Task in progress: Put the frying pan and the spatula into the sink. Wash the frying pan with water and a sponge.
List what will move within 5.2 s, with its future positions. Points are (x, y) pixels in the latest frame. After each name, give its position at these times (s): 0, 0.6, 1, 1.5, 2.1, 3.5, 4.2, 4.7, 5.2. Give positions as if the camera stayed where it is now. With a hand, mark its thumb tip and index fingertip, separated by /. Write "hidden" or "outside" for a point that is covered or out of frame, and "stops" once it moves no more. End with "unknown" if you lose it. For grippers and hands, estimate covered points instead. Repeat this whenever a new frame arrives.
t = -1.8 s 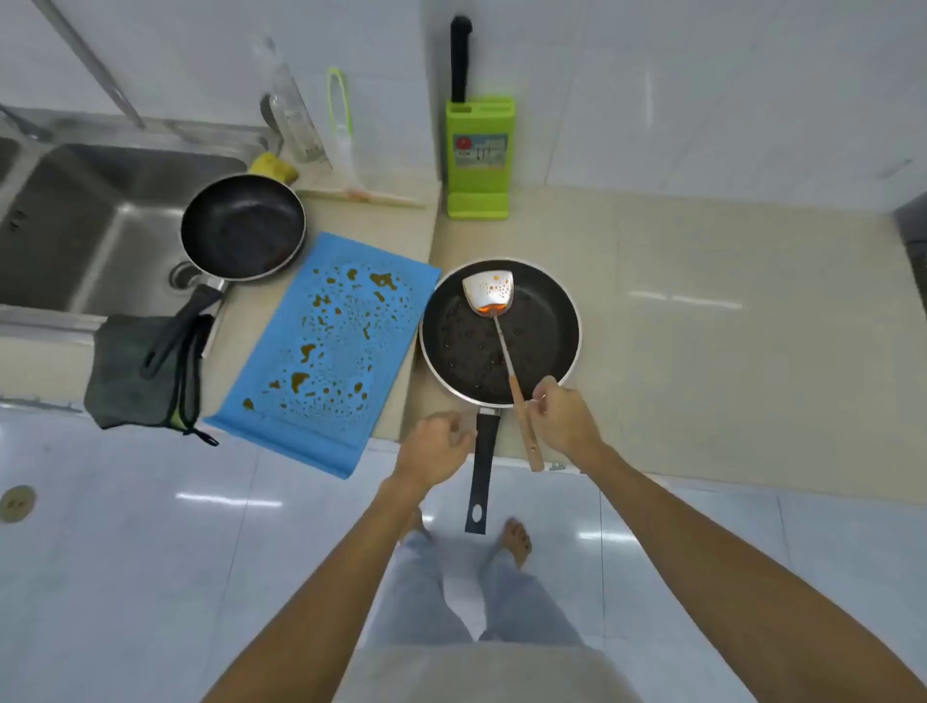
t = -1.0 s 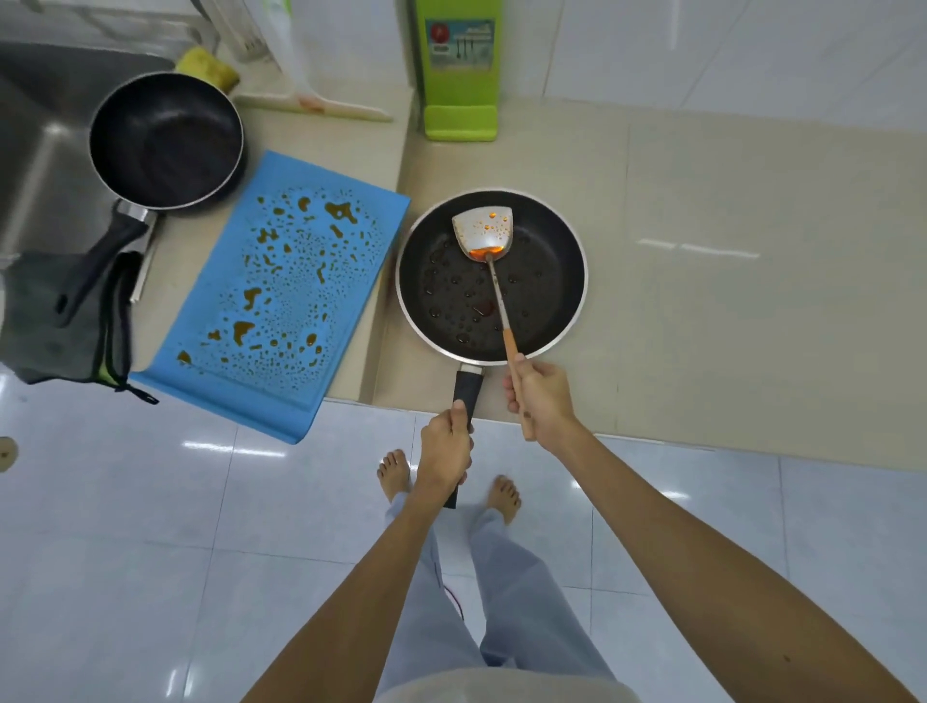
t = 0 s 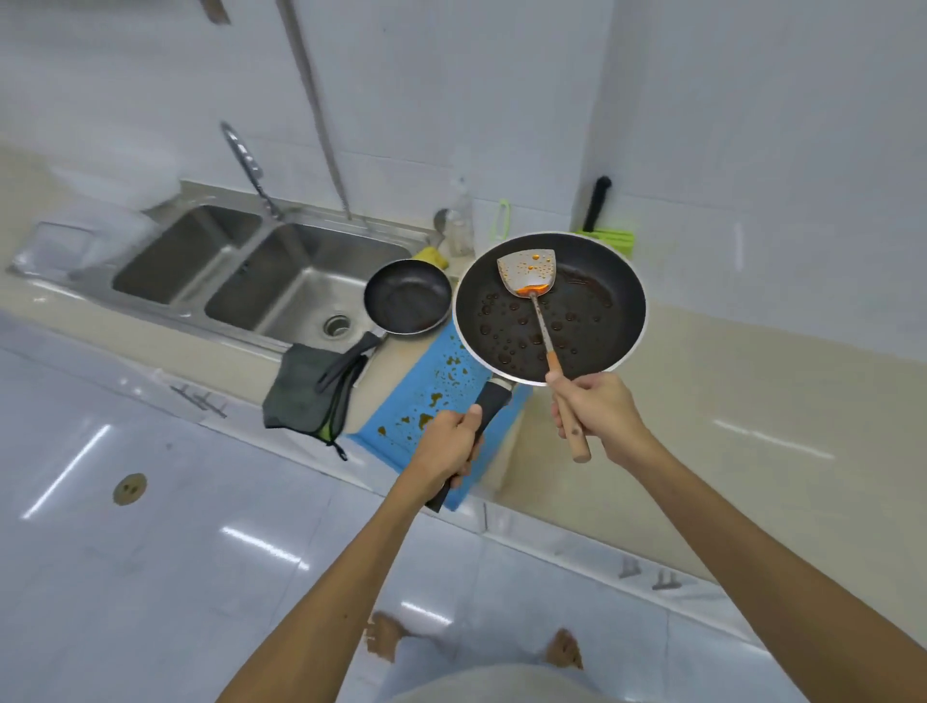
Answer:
large purple frying pan with black interior: (549, 310) (266, 290) (204, 269) (226, 260) (241, 238) (271, 255) (259, 255) (266, 254) (278, 259)
metal spatula with wooden handle: (546, 336) (217, 302) (164, 267) (186, 237) (236, 220) (224, 196) (143, 136) stops
left hand: (476, 406)/(476, 443) (194, 382)/(198, 415) (146, 346)/(151, 373) (163, 316)/(162, 343) (171, 276)/(158, 296) (192, 290)/(177, 298) (184, 287)/(171, 292) (196, 286)/(175, 281) (203, 290)/(193, 290)
right hand: (551, 372)/(556, 406) (265, 341)/(286, 361) (224, 308)/(228, 316) (248, 294)/(253, 300) (296, 284)/(302, 293) (305, 262)/(313, 260) (255, 212)/(263, 185) stops

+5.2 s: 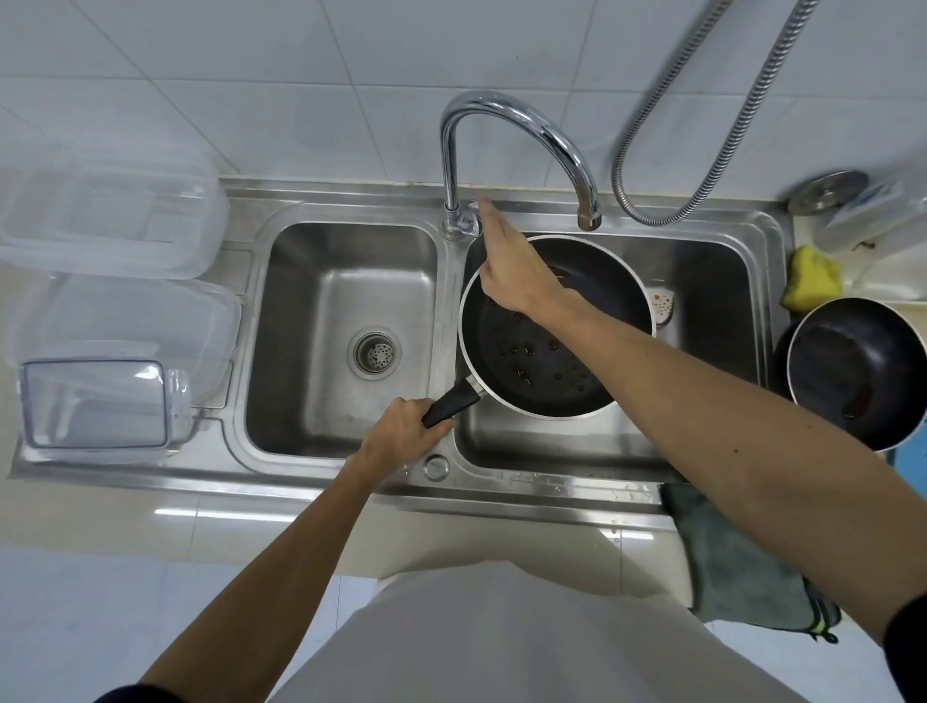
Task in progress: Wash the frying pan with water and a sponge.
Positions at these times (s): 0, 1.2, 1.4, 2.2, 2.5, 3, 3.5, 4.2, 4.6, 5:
large purple frying pan with black interior: (553, 330) (555, 343) (553, 345) (553, 333) (557, 331) (554, 329) (556, 334) (541, 331) (574, 326) (568, 317)
yellow sponge: (813, 278) (813, 278) (813, 278) (807, 262) (797, 260) (734, 251) (576, 262) (635, 328) (521, 398) (646, 374)
left hand: (449, 421)/(432, 424) (448, 432)/(433, 438) (449, 439)/(433, 447) (458, 446)/(440, 461) (462, 447)/(445, 460) (454, 439)/(429, 451) (462, 446)/(444, 457) (451, 449)/(441, 465) (486, 446)/(465, 463) (476, 436)/(455, 447)
right hand: (489, 266)/(486, 200) (475, 290)/(476, 221) (470, 293)/(475, 223) (799, 279)/(847, 261) (791, 282)/(822, 259) (734, 279)/(743, 246) (587, 295)/(581, 264) (651, 354)/(638, 320) (528, 427)/(527, 390) (660, 406)/(646, 368)

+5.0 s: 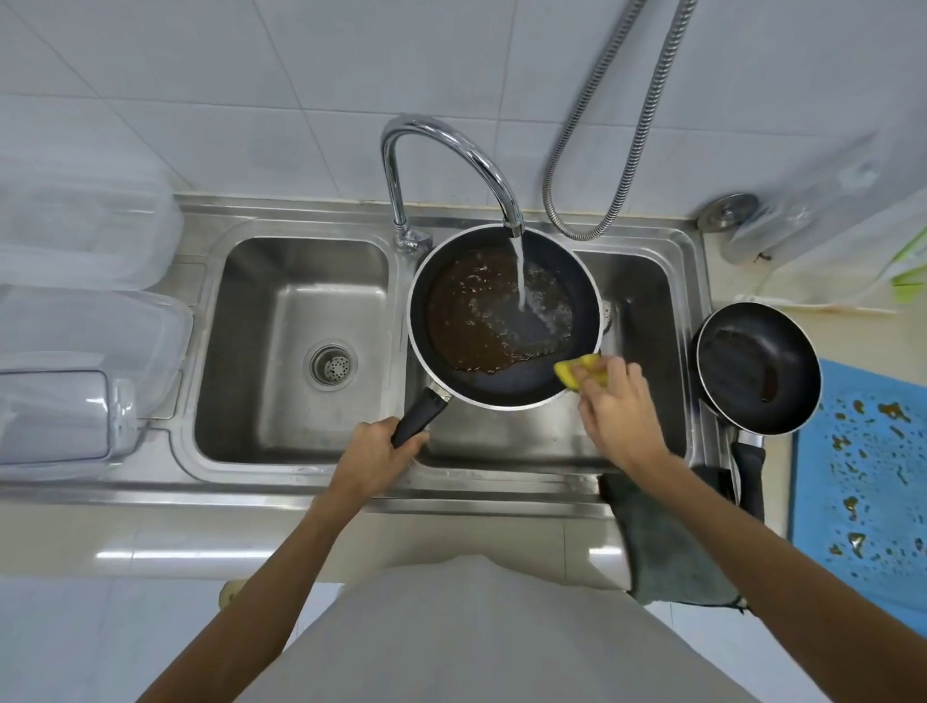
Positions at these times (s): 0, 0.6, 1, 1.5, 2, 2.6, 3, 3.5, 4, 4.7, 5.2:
large purple frying pan with black interior: (505, 319) (537, 323) (517, 331) (498, 322) (470, 318) (479, 336) (478, 293) (484, 292) (519, 320) (518, 348) (529, 348)
yellow sponge: (579, 371) (457, 375) (584, 371) (514, 346) (491, 309) (487, 258) (467, 315) (475, 302) (549, 307) (524, 252) (557, 311)
left hand: (423, 434)/(403, 445) (448, 439)/(426, 455) (431, 440)/(412, 455) (441, 448)/(424, 466) (428, 444)/(418, 459) (448, 446)/(429, 456) (466, 415)/(452, 425) (482, 379)/(473, 396) (481, 395)/(464, 417) (473, 428)/(445, 452) (460, 466)/(444, 476)
right hand: (592, 400)/(577, 365) (472, 407)/(454, 370) (601, 394)/(580, 369) (530, 368)/(511, 333) (505, 339)/(490, 297) (500, 290)/(497, 246) (485, 351)/(462, 307) (486, 328)/(467, 295) (542, 315)/(541, 295) (544, 266)/(526, 242) (557, 335)/(562, 314)

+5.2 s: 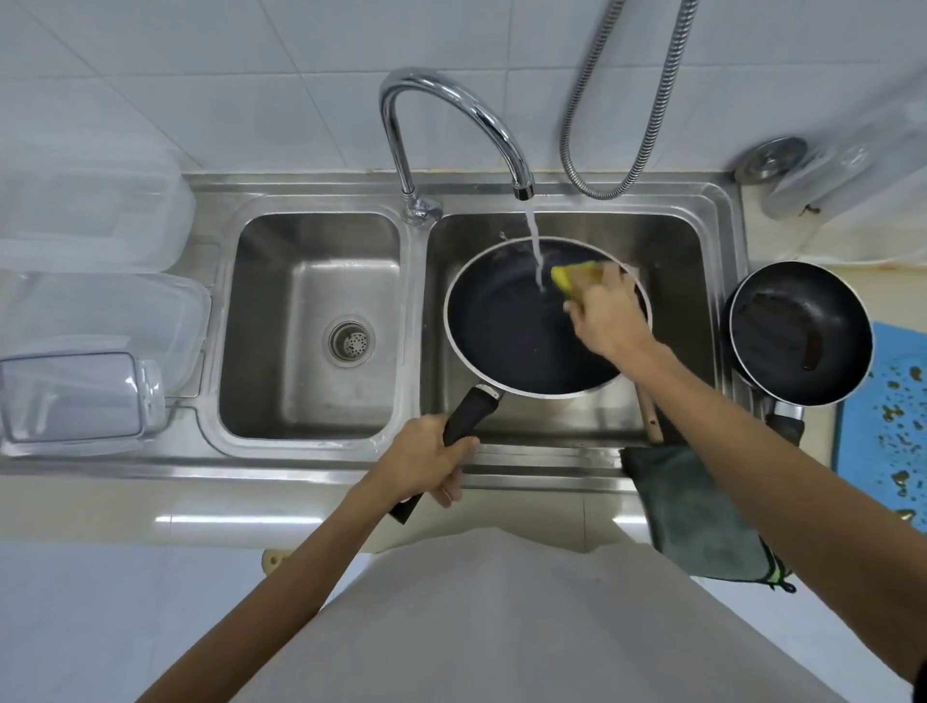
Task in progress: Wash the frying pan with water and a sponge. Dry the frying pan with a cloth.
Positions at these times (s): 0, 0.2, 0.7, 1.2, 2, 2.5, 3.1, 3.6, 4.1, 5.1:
large purple frying pan with black interior: (543, 319) (537, 316) (540, 308) (518, 304) (531, 302) (527, 291) (541, 317) (541, 305) (517, 313) (496, 327)
yellow sponge: (575, 278) (570, 298) (481, 251) (582, 333) (577, 281) (524, 364) (732, 214) (749, 230) stops
left hand: (474, 441)/(458, 451) (452, 439)/(434, 442) (441, 437)/(422, 434) (421, 424)/(406, 427) (441, 432)/(423, 432) (454, 422)/(438, 430) (464, 432)/(452, 448) (476, 418)/(454, 431) (482, 421)/(472, 423) (473, 396)/(467, 424)
right hand: (576, 305)/(582, 281) (575, 341)/(588, 298) (473, 276)/(482, 251) (603, 366)/(601, 354) (593, 308)/(586, 270) (542, 356)/(512, 367) (749, 229)/(753, 209) (666, 221)/(673, 213) (422, 274)/(416, 220) (421, 248)/(419, 186)

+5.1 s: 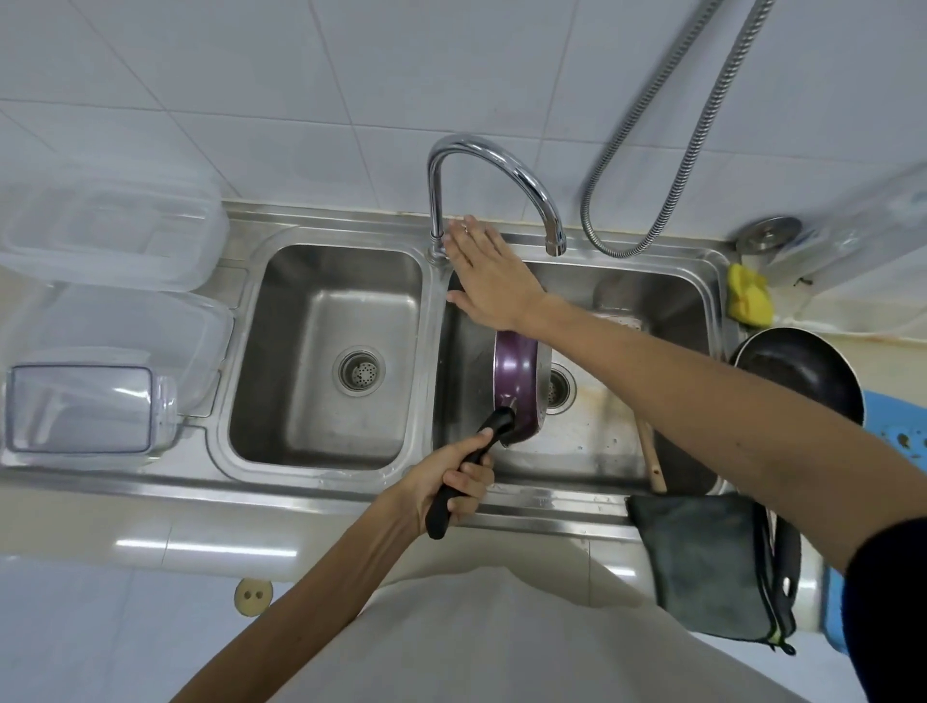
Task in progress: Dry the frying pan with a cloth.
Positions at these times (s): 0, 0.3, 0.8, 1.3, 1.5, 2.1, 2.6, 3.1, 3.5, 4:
large purple frying pan with black interior: (520, 370) (526, 363) (564, 363) (586, 380) (593, 387) (594, 405) (578, 392) (561, 397) (571, 397) (584, 402)
dark grey-green cloth: (707, 565) (707, 565) (707, 565) (707, 565) (707, 565) (726, 570) (721, 572) (616, 570) (633, 561) (634, 568)
left hand: (494, 435)/(488, 463) (505, 443)/(496, 467) (544, 461)/(538, 491) (534, 477)/(534, 498) (548, 479)/(525, 507) (548, 506)/(520, 538) (517, 489)/(483, 518) (496, 484)/(462, 514) (505, 483)/(475, 509) (518, 487)/(484, 515)
right hand: (450, 290)/(453, 233) (526, 355)/(525, 317) (544, 415)/(535, 438) (539, 452)/(536, 462) (544, 464)/(534, 474) (648, 559)/(671, 553) (667, 543)/(670, 534) (613, 528)/(618, 520) (664, 542)/(689, 550) (635, 639)/(665, 587)

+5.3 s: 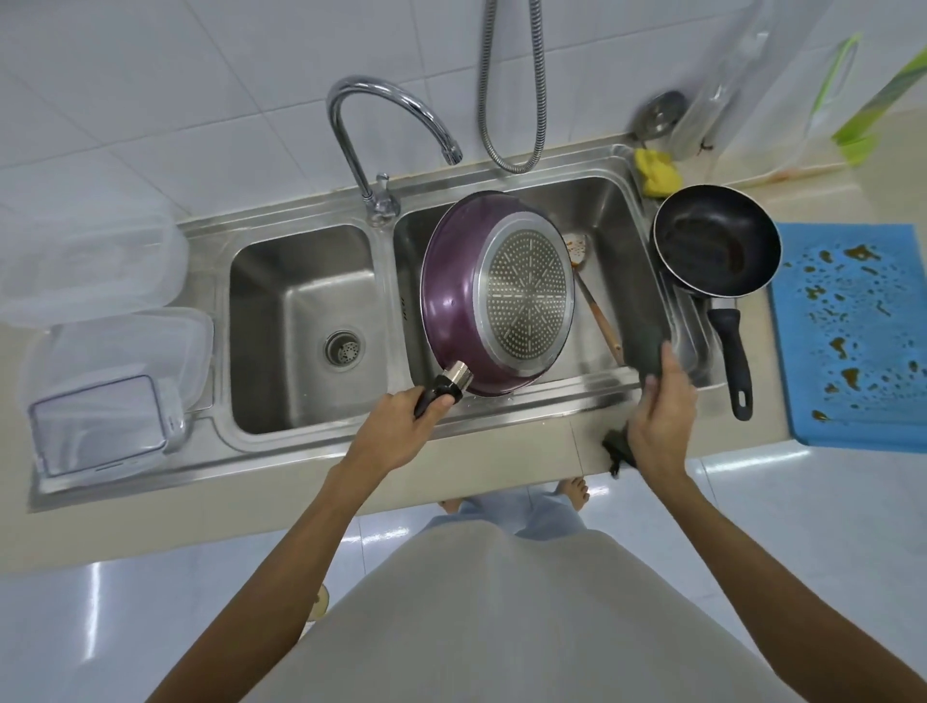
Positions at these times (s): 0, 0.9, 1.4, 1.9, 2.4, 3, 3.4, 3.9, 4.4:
large purple frying pan with black interior: (497, 293) (513, 282) (511, 282) (512, 317) (520, 301) (531, 305) (532, 319) (528, 296) (501, 297)
dark grey-green cloth: (640, 370) (466, 231) (460, 323) (589, 288) (538, 310) (582, 243) (489, 242) (452, 335) (492, 285)
left hand: (447, 397)/(423, 423) (450, 390)/(422, 411) (461, 382)/(449, 420) (451, 388)/(440, 441) (465, 377)/(457, 424) (464, 414)/(438, 441) (463, 413)/(438, 435) (467, 402)/(445, 429) (454, 395)/(435, 426)
right hand: (650, 379)/(664, 344) (479, 248)/(462, 214) (474, 367)/(449, 322) (606, 294)/(593, 258) (557, 348)/(551, 299) (577, 179)/(570, 170) (487, 231)/(483, 218) (469, 366)/(448, 338) (487, 306)/(502, 254)

